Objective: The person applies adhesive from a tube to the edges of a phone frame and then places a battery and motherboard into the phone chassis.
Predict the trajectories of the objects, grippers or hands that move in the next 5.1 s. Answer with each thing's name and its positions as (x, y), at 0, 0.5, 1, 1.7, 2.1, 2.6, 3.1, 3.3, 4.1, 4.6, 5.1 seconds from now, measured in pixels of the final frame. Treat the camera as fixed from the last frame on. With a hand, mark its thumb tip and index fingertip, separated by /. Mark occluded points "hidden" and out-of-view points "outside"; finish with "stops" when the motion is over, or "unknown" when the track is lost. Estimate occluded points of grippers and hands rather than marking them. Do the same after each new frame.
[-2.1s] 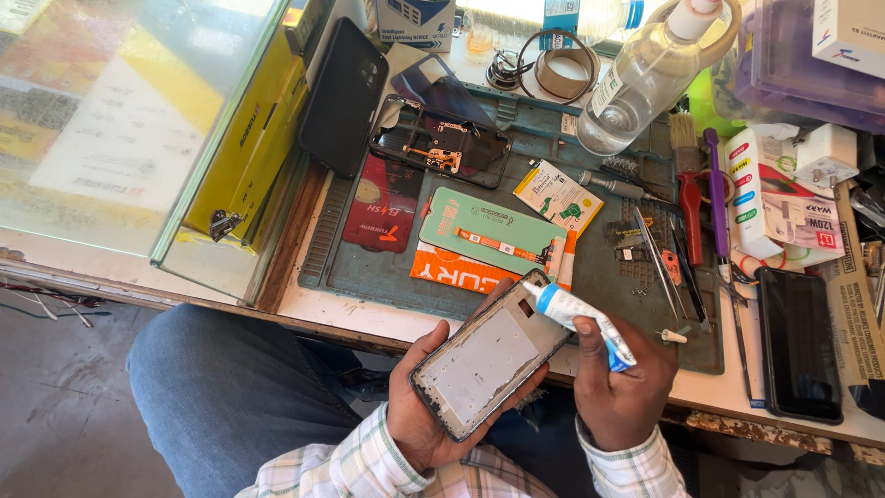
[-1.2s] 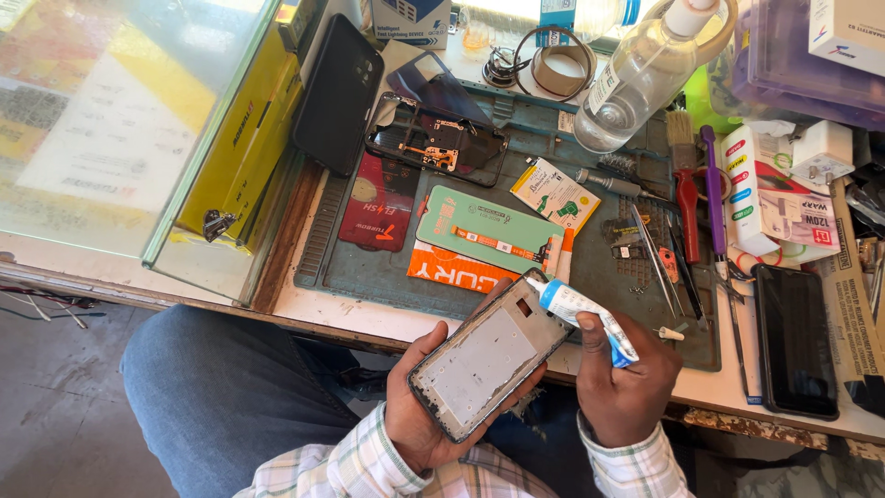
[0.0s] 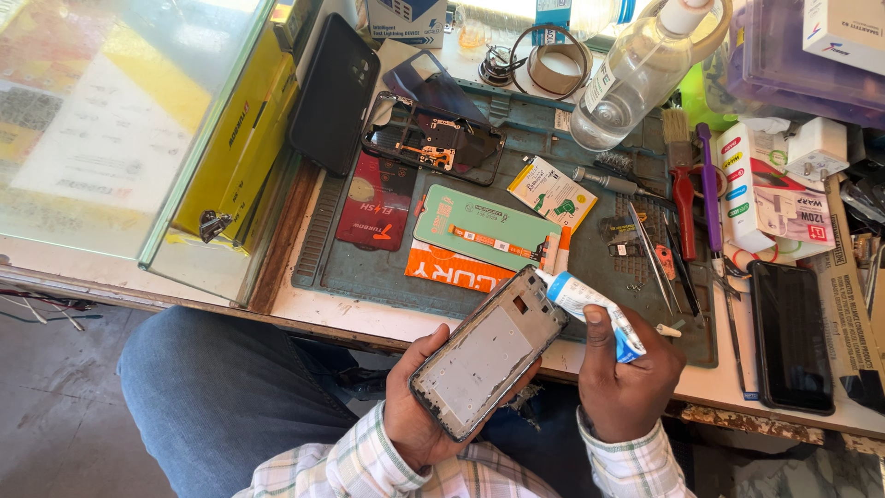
white and blue adhesive tube: (595, 307) (611, 305) (587, 306) (560, 303) (558, 303) (559, 303) (559, 305) (560, 305) (566, 306) (575, 310) (569, 329)
left hand: (441, 329)/(508, 320) (439, 339)/(494, 294) (429, 346)/(506, 317) (443, 333)/(499, 315) (446, 334)/(499, 314) (449, 338)/(500, 314) (449, 338)/(497, 307) (449, 339)/(495, 304) (448, 338)/(497, 305) (448, 335)/(499, 308) (414, 308)/(507, 311)
right hand: (591, 307)/(595, 302) (613, 308)/(606, 302) (581, 306)/(582, 297) (552, 302)/(559, 286) (551, 303)/(560, 288) (552, 304)/(562, 289) (552, 304)/(563, 289) (555, 305)/(565, 289) (559, 307)/(570, 291) (571, 315)/(581, 304) (562, 331)/(568, 317)

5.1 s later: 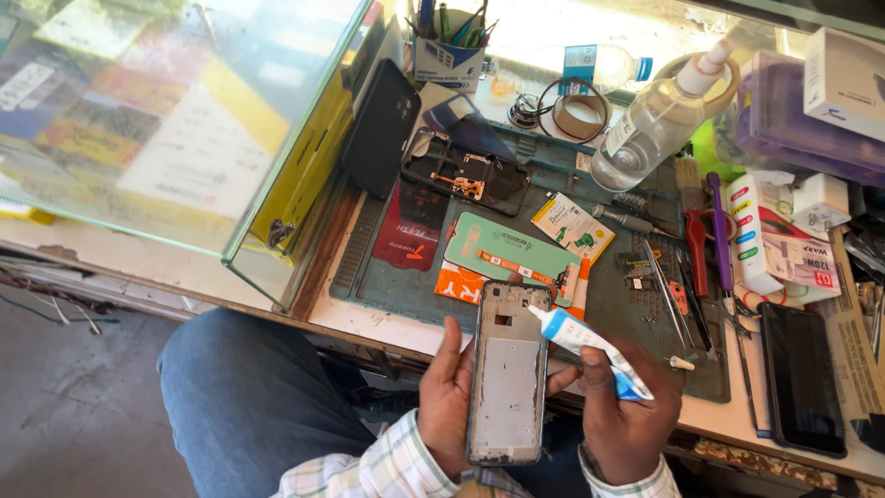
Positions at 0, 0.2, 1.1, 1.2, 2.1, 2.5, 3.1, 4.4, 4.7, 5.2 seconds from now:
gray phone frame: (509, 373) (503, 364) (485, 374) (484, 375) (490, 377) stops
white and blue adhesive tube: (593, 347) (575, 344) (530, 349) (529, 348) (533, 347) (540, 344) (553, 340) (570, 332) stops
left hand: (447, 320)/(535, 327) (446, 318)/(520, 316) (417, 320)/(485, 272) (419, 323)/(484, 278) (425, 321)/(496, 280) stops
right hand: (587, 349)/(592, 336) (562, 346)/(561, 337) (519, 354)/(522, 331) (517, 353)/(522, 329) (522, 353)/(525, 336) (530, 353)/(534, 336) (542, 349)/(545, 332) (557, 338)/(551, 328) stops

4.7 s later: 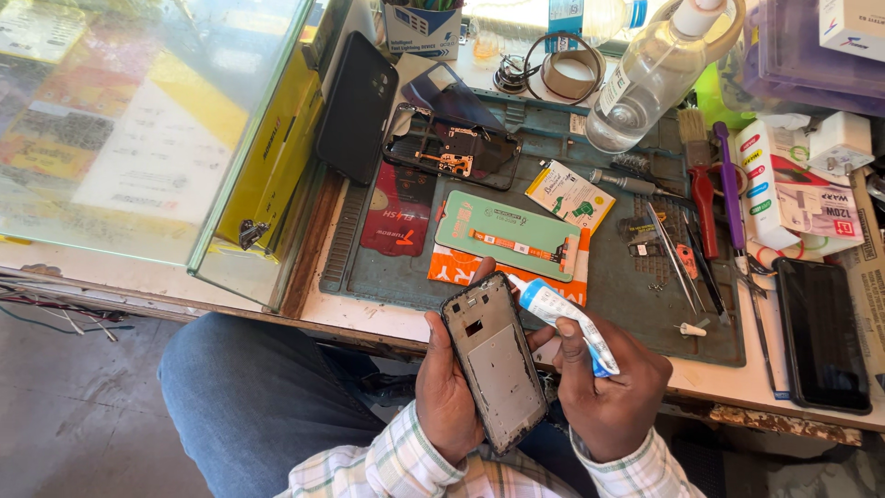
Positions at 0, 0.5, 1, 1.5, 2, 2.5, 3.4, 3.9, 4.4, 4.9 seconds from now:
gray phone frame: (495, 362) (497, 362) (489, 366) (482, 365) (500, 390) (513, 394) (502, 397) stops
white and blue adhesive tube: (568, 317) (571, 318) (640, 326) (696, 322) (602, 299) (570, 296) (572, 340) stops
small white tube cap: (691, 331) (691, 331) (691, 331) (691, 331) (691, 331) (691, 331) (652, 301) (605, 272) (597, 274) (584, 276)
left hand: (420, 314)/(485, 267) (423, 311)/(488, 267) (409, 294)/(479, 248) (379, 286)/(484, 247) (419, 298)/(545, 303) (438, 293)/(563, 297) (474, 306)/(565, 331) (491, 310)/(573, 340) (490, 312)/(570, 342) (489, 312)/(570, 334)
right hand: (561, 320)/(557, 308) (563, 321)/(556, 313) (646, 319)/(640, 306) (720, 327)/(693, 318) (600, 331)/(605, 289) (567, 339)/(580, 319) (646, 309)/(649, 289) (610, 271)/(596, 252) (603, 275)/(588, 255) (592, 276)/(571, 257)

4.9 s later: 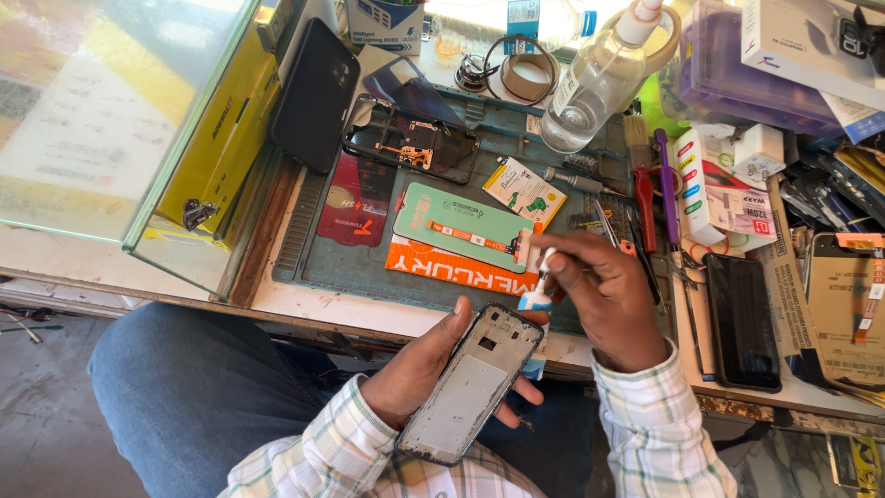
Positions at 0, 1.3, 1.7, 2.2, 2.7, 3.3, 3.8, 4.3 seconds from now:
gray phone frame: (470, 385) (455, 374) (450, 360) (472, 401) (506, 382) (479, 330) (467, 345) (461, 347)
white and blue adhesive tube: (535, 324) (644, 239) (650, 162) stops
small white tube cap: (548, 259) (710, 227) (668, 200) stops
left hand: (455, 297)/(532, 319) (418, 282)/(515, 297) (398, 264)/(499, 268) (436, 272)/(530, 325) (382, 268)/(522, 292) (446, 379)/(440, 255) (410, 362)/(432, 259) (387, 345)/(428, 260)
right hand: (553, 263)/(534, 245) (733, 223)/(710, 230) (710, 199)/(723, 187) (524, 397)/(497, 327) (550, 394)/(555, 294) (495, 389)/(575, 247) (557, 458)/(583, 267) (535, 483)/(582, 284)

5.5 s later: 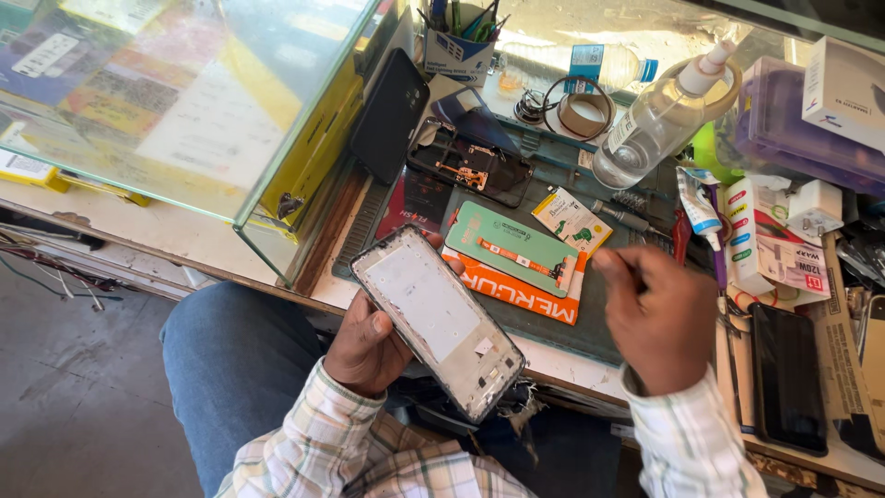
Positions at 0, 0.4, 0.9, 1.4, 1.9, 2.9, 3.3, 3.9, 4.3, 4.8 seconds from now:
gray phone frame: (438, 322) (435, 323) (435, 324) (430, 324) (430, 325) (455, 288) (456, 290) (464, 297) (486, 309) (487, 311)
green-backed phone display with flex cable: (512, 248) (504, 245) (511, 247) (539, 239) (614, 215) (630, 257) (573, 307) (549, 316) (520, 311) (507, 310)
left hand: (383, 319)/(429, 239) (385, 310)/(434, 245) (388, 310)/(434, 247) (385, 315)/(429, 247) (386, 312)/(431, 248) (440, 300)/(451, 231) (441, 309)/(453, 234) (452, 311)/(461, 233) (481, 327)/(481, 245) (487, 328)/(488, 251)
right hand: (599, 256)/(608, 265) (523, 249)/(528, 223) (528, 264)/(523, 210) (547, 244)/(544, 233) (690, 213)/(627, 166) (651, 293)/(640, 213) (579, 360)/(597, 250) (553, 373)/(573, 258) (516, 348)/(521, 265) (507, 346)/(514, 269)

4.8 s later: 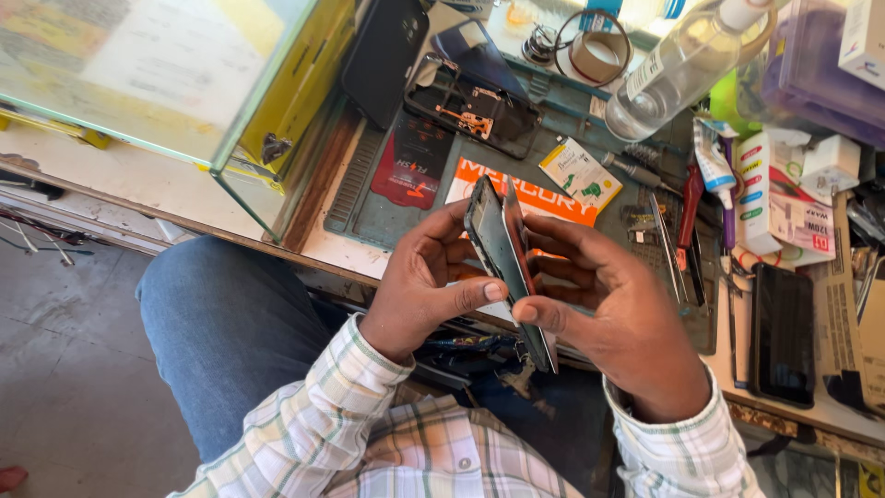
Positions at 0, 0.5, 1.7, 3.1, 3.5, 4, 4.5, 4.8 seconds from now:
gray phone frame: (498, 270) (498, 266) (494, 268) (475, 267) (472, 271) (497, 277) (519, 297) (541, 308)
green-backed phone display with flex cable: (524, 270) (516, 268) (505, 269) (481, 258) (478, 263) (507, 274) (529, 295) (552, 305)
left hand: (500, 289)/(497, 202) (502, 289)/(497, 208) (499, 293)/(497, 203) (441, 230)/(468, 195) (439, 237)/(470, 191) (501, 298)/(483, 195) (531, 353)/(522, 218) (554, 415)/(563, 227)
right hand: (523, 309)/(527, 223) (513, 309)/(523, 224) (501, 318)/(511, 235) (543, 322)/(536, 281) (543, 323)/(530, 289) (503, 411)/(532, 274) (516, 357)/(542, 294) (525, 370)/(566, 310)

